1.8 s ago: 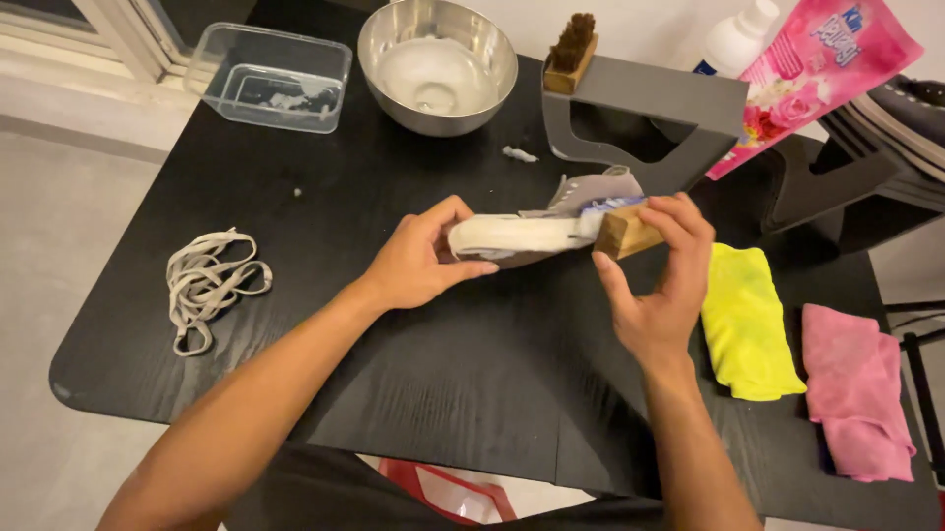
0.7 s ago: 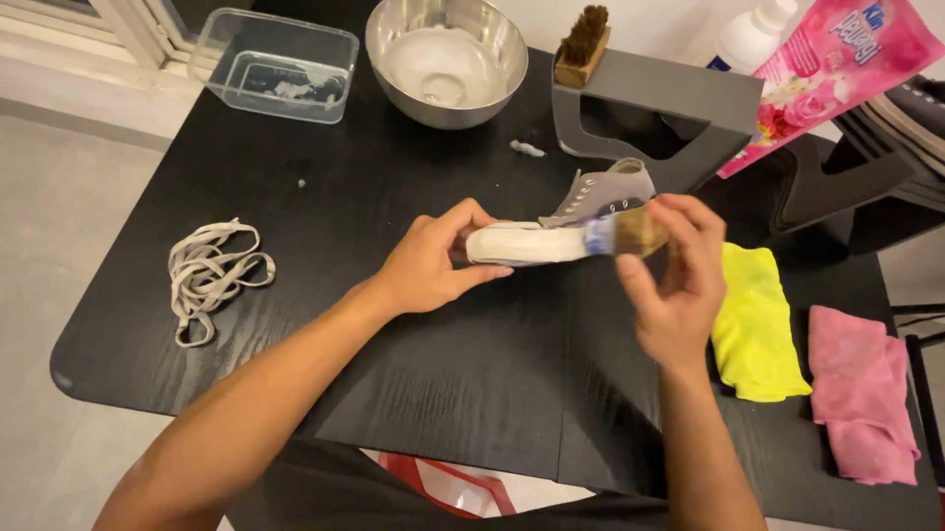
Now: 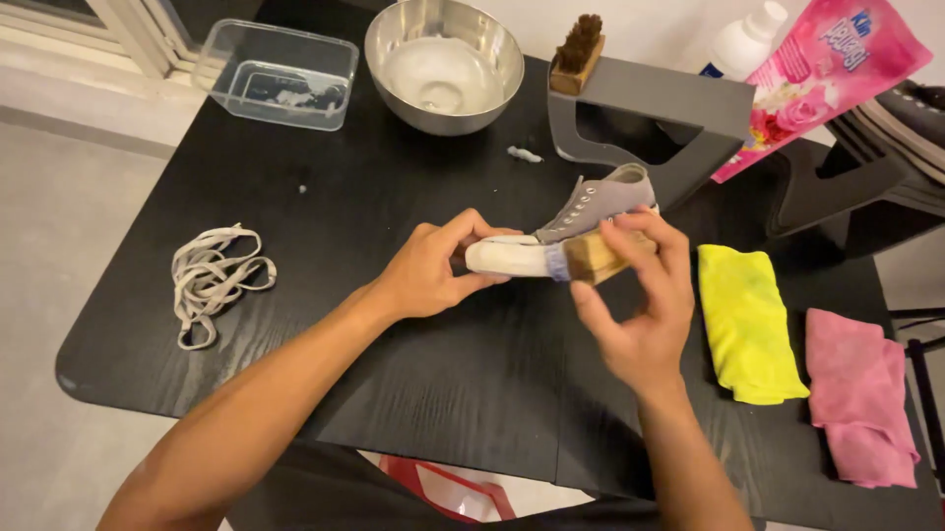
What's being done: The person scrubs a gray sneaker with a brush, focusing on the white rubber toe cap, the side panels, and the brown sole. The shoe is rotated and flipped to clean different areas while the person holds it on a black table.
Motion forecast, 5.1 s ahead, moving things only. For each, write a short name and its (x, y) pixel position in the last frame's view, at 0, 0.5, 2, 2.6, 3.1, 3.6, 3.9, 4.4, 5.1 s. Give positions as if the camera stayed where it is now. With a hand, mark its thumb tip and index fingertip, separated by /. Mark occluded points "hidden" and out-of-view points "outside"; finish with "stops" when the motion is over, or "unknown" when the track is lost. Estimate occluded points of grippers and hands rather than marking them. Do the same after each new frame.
gray sneaker with white toe cap: (565, 236) (561, 233) (545, 217) (551, 270) (555, 265) (566, 269) stops
wooden brush with blue bristles: (592, 257) (622, 242) (612, 226) (597, 257) (570, 278) (522, 302) (530, 296) (514, 325) (519, 307)
left hand: (513, 280)/(499, 246) (501, 277)/(490, 238) (495, 254)/(476, 227) (496, 292)/(510, 257) (482, 295)/(503, 278) (480, 300)/(517, 233) (474, 303)/(517, 234) (481, 311)/(512, 223) (483, 311)/(509, 215)
right hand: (568, 278)/(605, 224) (599, 264)/(638, 220) (590, 242)/(636, 208) (588, 289)/(600, 234) (569, 304)/(581, 258) (530, 328)/(526, 278) (530, 321)/(535, 269) (517, 353)/(512, 293) (520, 326)/(517, 271)

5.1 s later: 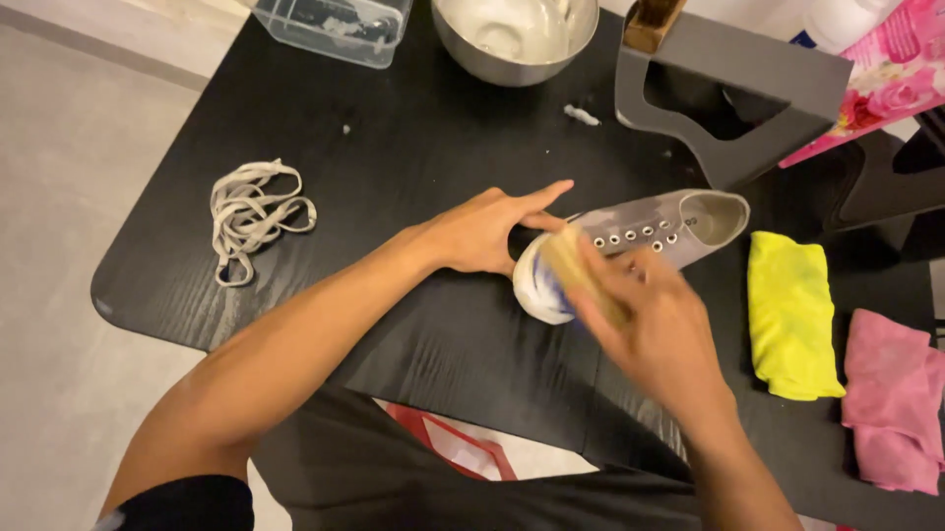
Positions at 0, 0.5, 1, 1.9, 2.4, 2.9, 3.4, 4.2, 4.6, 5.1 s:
gray sneaker with white toe cap: (632, 240) (631, 243) (633, 247) (630, 249) (634, 252) (633, 253) (634, 255) (634, 254) (636, 252) (651, 246)
wooden brush with blue bristles: (577, 276) (557, 285) (585, 298) (586, 320) (593, 308) (591, 303) (573, 311) (591, 321) (584, 301) (569, 260)
right hand: (576, 296)/(581, 237) (558, 318)/(554, 260) (582, 324)/(587, 264) (584, 351)/(595, 298) (589, 338)/(597, 278) (586, 330)/(596, 271) (567, 341)/(576, 289) (588, 354)/(597, 294) (579, 329)/(585, 266) (565, 279)/(571, 222)

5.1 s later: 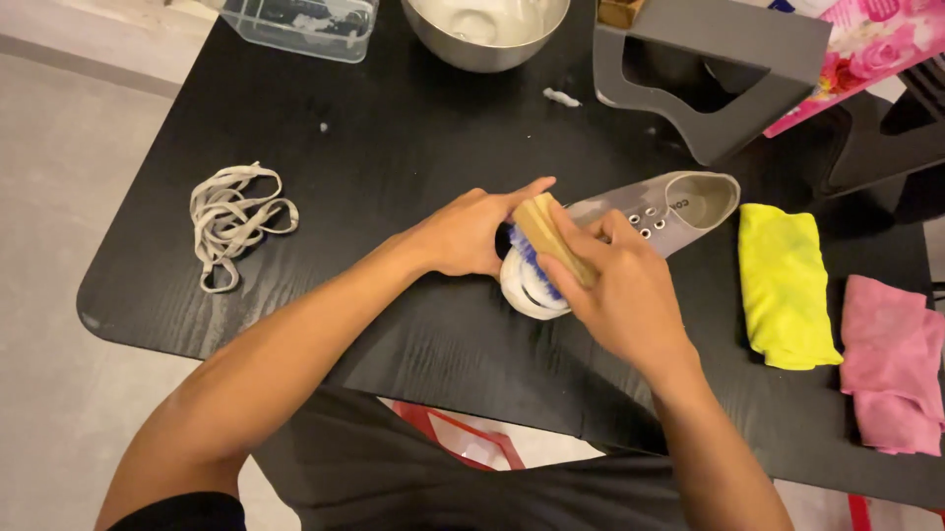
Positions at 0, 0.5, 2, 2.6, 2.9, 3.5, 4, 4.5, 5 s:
gray sneaker with white toe cap: (632, 224) (616, 234) (630, 226) (629, 224) (614, 235) (618, 245) (622, 246) (623, 232) (625, 233)
wooden brush with blue bristles: (549, 243) (597, 317) (550, 248) (560, 259) (582, 296) (533, 348) (527, 338) (547, 348) (545, 324)
left hand: (527, 275)/(554, 174) (519, 278)/(553, 171) (517, 279)/(554, 176) (519, 283)/(552, 177) (519, 286)/(554, 175) (538, 297)/(572, 192) (525, 284)/(575, 215) (542, 291)/(570, 196) (539, 279)/(565, 181)
right hand: (547, 262)/(550, 204) (596, 347)/(599, 281) (551, 272)/(552, 213) (560, 279)/(563, 222) (584, 323)/(586, 258) (538, 371)/(550, 345) (542, 379)/(566, 394) (550, 364)/(563, 341) (554, 346)/(558, 314)

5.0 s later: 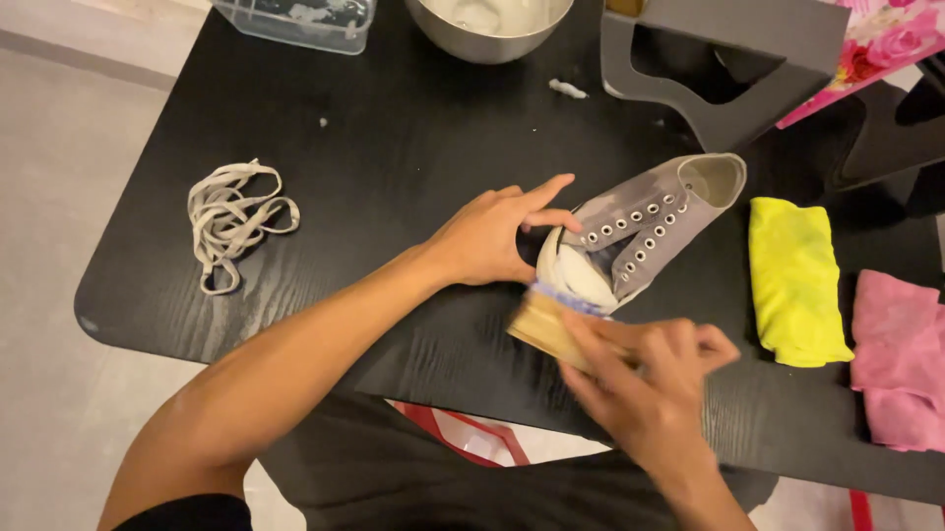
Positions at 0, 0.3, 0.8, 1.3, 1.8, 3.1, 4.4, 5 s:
gray sneaker with white toe cap: (638, 233) (638, 233) (639, 229) (637, 217) (632, 195) (606, 160) (589, 139) (586, 139)
wooden brush with blue bristles: (557, 327) (585, 336) (604, 326) (635, 308) (684, 255) (665, 182) (668, 129) (680, 137)
left hand: (549, 280)/(576, 178) (552, 294)/(581, 184) (559, 293)/(583, 182) (548, 274)/(569, 162) (542, 252)/(551, 135) (538, 207)/(536, 161) (535, 180)/(525, 134) (529, 182)/(521, 144)
right hand: (566, 350)/(571, 317) (595, 354)/(605, 327) (616, 344)/(632, 315) (646, 321)/(662, 295) (682, 286)/(711, 240) (672, 214)/(692, 156) (674, 162)/(701, 105) (687, 166)/(712, 117)

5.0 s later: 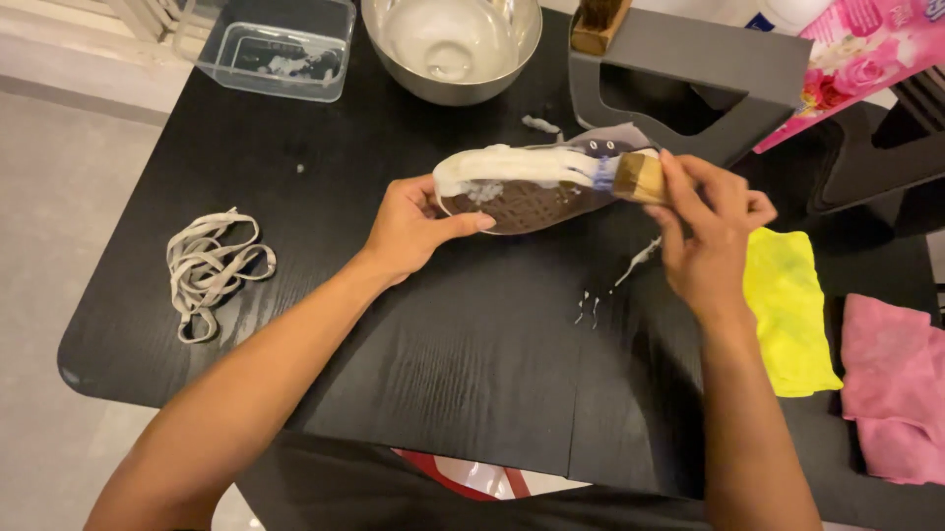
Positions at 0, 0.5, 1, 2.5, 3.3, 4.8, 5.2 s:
wooden brush with blue bristles: (635, 177) (660, 172) (657, 188) (638, 205) (686, 191) (674, 187) (679, 180)
left hand: (490, 227)/(481, 190) (483, 223)/(480, 201) (493, 235)/(484, 189) (496, 240)/(487, 187) (461, 205)/(458, 174) (503, 229)/(494, 190) (496, 210)/(493, 190)
right hand: (646, 205)/(663, 158) (678, 197)/(685, 155) (659, 214)/(687, 163) (634, 225)/(664, 180) (689, 209)/(710, 166) (678, 210)/(701, 164) (686, 206)/(707, 159)

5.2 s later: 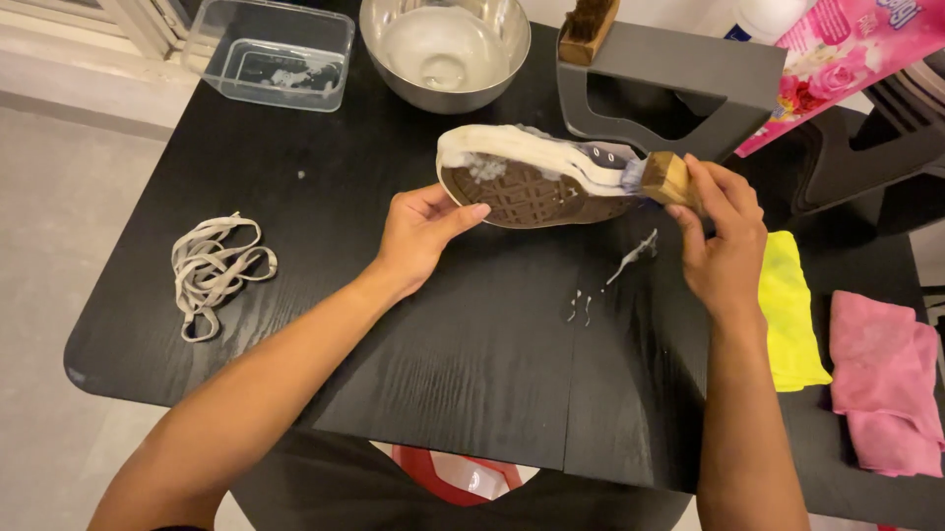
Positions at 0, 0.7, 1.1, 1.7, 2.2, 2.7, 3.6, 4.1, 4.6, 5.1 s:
gray sneaker with white toe cap: (540, 178) (534, 182) (543, 189) (541, 195) (539, 187) (543, 188) (543, 199) (541, 191) (547, 203) (575, 252)
wooden brush with blue bristles: (663, 178) (628, 190) (630, 194) (623, 213) (642, 220) (690, 222) (669, 220) (619, 217) (620, 220) (634, 232)
left hand: (490, 209)/(487, 191) (486, 209)/(476, 209) (494, 219)/(488, 210) (495, 223)/(489, 216) (489, 215)/(484, 202) (476, 216)/(474, 209) (470, 234)/(478, 205) (474, 228)/(475, 199) (484, 235)/(485, 206) (503, 263)/(524, 232)
right hand: (671, 204)/(689, 159) (639, 216)/(656, 170) (636, 219)/(662, 168) (643, 225)/(637, 187) (652, 225)/(655, 190) (702, 218)/(698, 204) (679, 239)/(685, 201) (626, 238)/(638, 200) (627, 244)/(641, 198) (656, 261)/(672, 210)

